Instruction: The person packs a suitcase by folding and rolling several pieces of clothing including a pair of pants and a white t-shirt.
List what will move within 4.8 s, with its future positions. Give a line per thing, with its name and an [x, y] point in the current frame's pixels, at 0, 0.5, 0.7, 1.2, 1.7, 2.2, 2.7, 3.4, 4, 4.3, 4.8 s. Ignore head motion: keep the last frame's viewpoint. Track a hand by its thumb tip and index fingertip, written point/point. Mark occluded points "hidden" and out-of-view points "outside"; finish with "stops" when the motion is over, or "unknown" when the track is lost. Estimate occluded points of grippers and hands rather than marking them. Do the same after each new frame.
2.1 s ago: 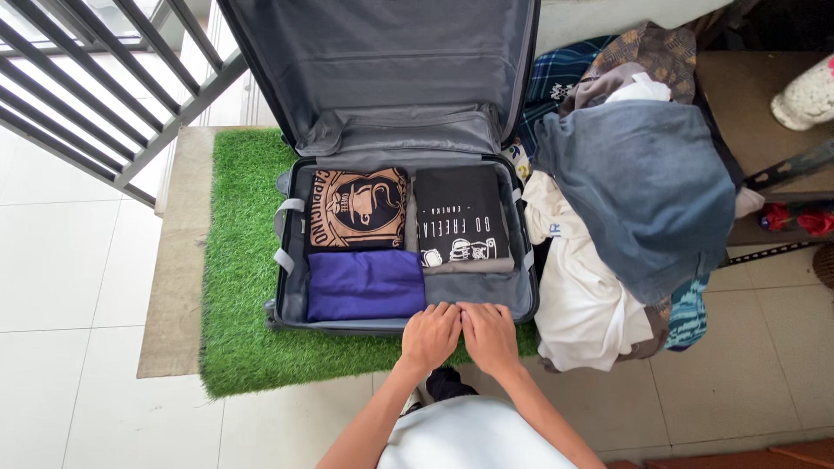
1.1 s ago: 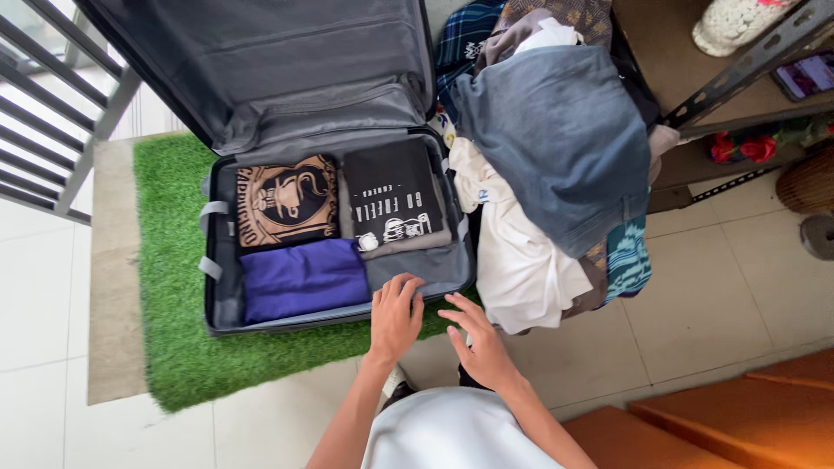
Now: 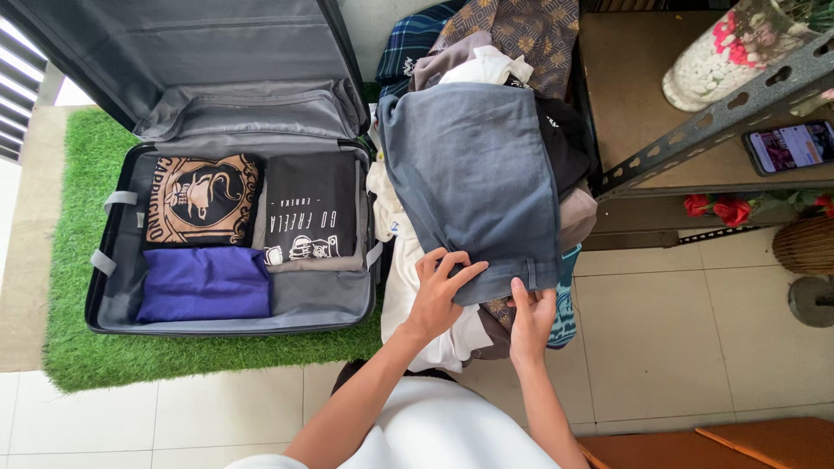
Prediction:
blue-gray shorts: [480, 182] [456, 191] [420, 170] [335, 179] [285, 192] [264, 180] [265, 163] [254, 169] [264, 173] [247, 170] [267, 230]
left hand: [453, 296]/[483, 266] [425, 317]/[434, 282] [402, 324]/[386, 266] [290, 288]/[298, 269] [218, 246]/[236, 243] [199, 216]/[211, 216] [190, 211]/[199, 208] [189, 174]/[170, 148] [170, 158]/[164, 151] [146, 205]/[143, 201] [164, 294]/[164, 314]
right hand: [517, 283]/[528, 269] [458, 301]/[463, 289] [385, 297]/[387, 278] [260, 295]/[256, 283] [341, 229]/[362, 213] [353, 172]/[391, 157] [366, 144]/[377, 141] [370, 185]/[383, 154] [381, 151]/[392, 149] [387, 188]/[389, 171] [440, 308]/[423, 304]

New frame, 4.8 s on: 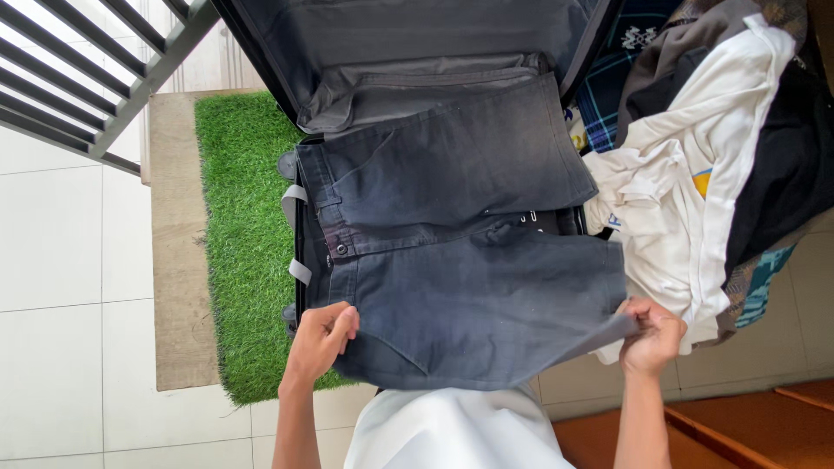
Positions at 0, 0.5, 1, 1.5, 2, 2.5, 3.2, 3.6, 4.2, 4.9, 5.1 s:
blue-gray shorts: [456, 237] [443, 232] [444, 234] [425, 225] [403, 218] [407, 219] [413, 232] stops
left hand: [351, 312]/[352, 333] [344, 234]/[321, 213] [348, 241]/[321, 214] [336, 265]/[304, 237] [304, 310]/[294, 311] [286, 290]/[279, 273] [385, 211]/[367, 186] [396, 200]/[390, 168] [405, 147]/[394, 118] [415, 174]/[410, 144] [424, 182]/[417, 155]
right hand: [658, 316]/[634, 311] [594, 244]/[583, 253] [357, 207]/[351, 191] [297, 166]/[294, 154] [295, 118]/[299, 115] [303, 196]/[295, 169] [476, 201]/[489, 170] [485, 190]/[502, 159] [448, 134]/[462, 108] [437, 165]/[447, 131] [437, 197]/[449, 161]

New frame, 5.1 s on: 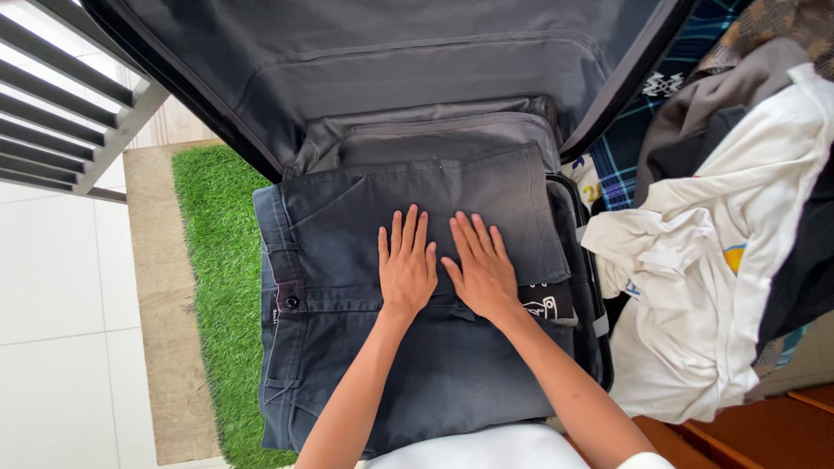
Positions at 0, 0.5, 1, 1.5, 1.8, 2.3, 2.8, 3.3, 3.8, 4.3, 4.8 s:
left hand: [431, 244]/[422, 214] [430, 249]/[424, 225] [462, 376]/[471, 355] [464, 439]/[474, 440] [433, 451]/[440, 452] [418, 433]/[427, 414] [349, 435]/[358, 413] [284, 434]/[239, 457] [449, 340]/[447, 320] [456, 304]/[459, 294] [460, 295]/[462, 288]
right hand: [447, 259]/[459, 219] [534, 262]/[550, 229] [506, 367]/[508, 332] [504, 411]/[499, 388] [526, 429]/[524, 415] [483, 450]/[475, 427] [531, 416]/[526, 409] [554, 408]/[546, 409] outside [470, 317]/[459, 287] [469, 312]/[466, 284]

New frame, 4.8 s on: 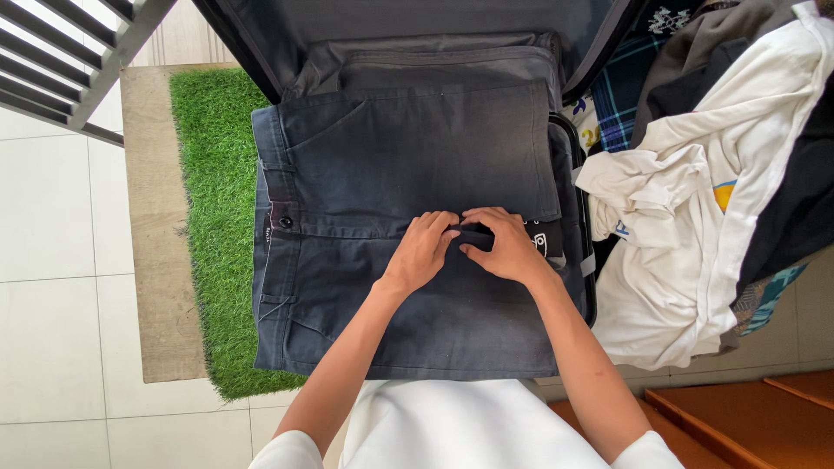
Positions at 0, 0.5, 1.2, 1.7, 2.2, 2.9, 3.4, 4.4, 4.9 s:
blue-gray shorts: [414, 232] [412, 230] [410, 234] [410, 238] [411, 219] [418, 183] [417, 168] [413, 157] [418, 161]
left hand: [456, 231]/[458, 224] [454, 213]/[452, 204] [444, 245]/[458, 223] [461, 374]/[454, 333] [375, 314]/[381, 296] [327, 186]/[316, 179] [305, 116]/[282, 113] [379, 181]/[367, 169] [447, 228]/[452, 214]
right hand: [464, 252]/[463, 225] [465, 219]/[470, 207] [441, 351]/[437, 308] [481, 348]/[460, 333] [539, 296]/[526, 281] [575, 142]/[584, 139] [537, 102]/[558, 84] [479, 225]/[480, 186] [465, 228]/[463, 213]

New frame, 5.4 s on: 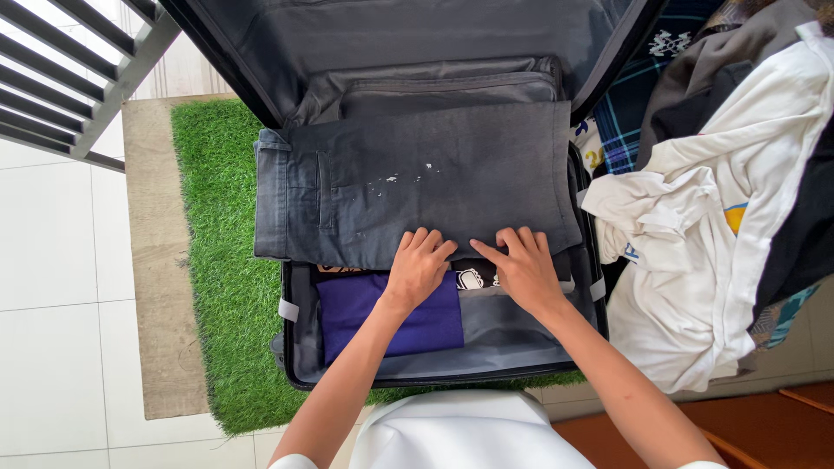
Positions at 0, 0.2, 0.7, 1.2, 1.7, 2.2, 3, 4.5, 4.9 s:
blue-gray shorts: [420, 186] [421, 189] [421, 189] [425, 195] [425, 199] [436, 202] [432, 205] [465, 186] [460, 194]
left hand: [445, 264]/[452, 247] [454, 267]/[446, 255] [453, 256]/[448, 253] [315, 253]/[294, 245] [285, 243]/[284, 248] [282, 254]/[276, 223] [283, 220]/[269, 218] [376, 225]/[366, 203] [402, 223]/[361, 194]
right hand: [498, 261]/[473, 242] [505, 272]/[488, 244] [449, 289]/[456, 245] [522, 278]/[540, 241] [384, 262]/[398, 217] [294, 215]/[297, 172] [278, 175]/[268, 143] [402, 167]/[400, 163] [407, 170]/[423, 140]

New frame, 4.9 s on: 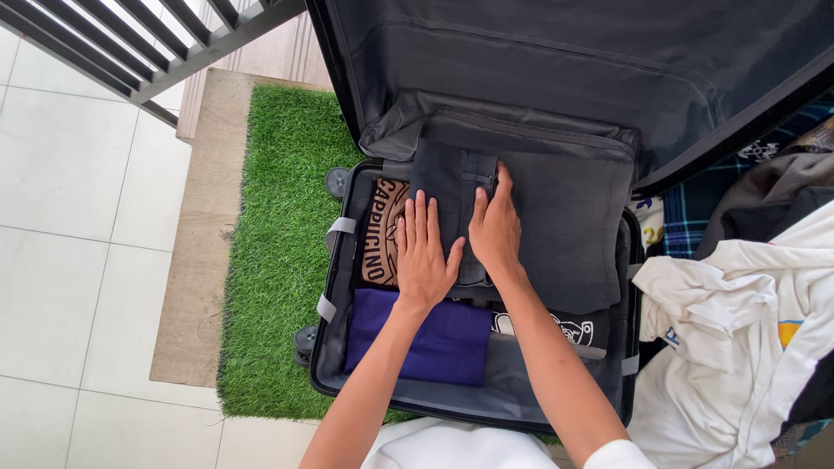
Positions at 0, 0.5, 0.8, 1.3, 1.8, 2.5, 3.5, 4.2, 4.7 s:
blue-gray shorts: [519, 224] [523, 228] [528, 230] [520, 226] [514, 227] [519, 226] [541, 233] [538, 225] [536, 227]
left hand: [461, 239]/[430, 200] [465, 246]/[441, 204] [465, 244]/[440, 205] [473, 247]/[433, 203] [470, 248]/[430, 202] [433, 212]/[410, 192] [529, 261]/[515, 244] [514, 317]/[537, 287] [525, 307]/[545, 285]
right hand: [480, 189]/[501, 165] [408, 226]/[416, 182] [410, 200]/[421, 153] [418, 215]/[431, 170] [484, 225]/[505, 190] [461, 227]/[481, 191] [556, 228]/[519, 219] [524, 202]/[511, 214] [522, 200]/[512, 216]

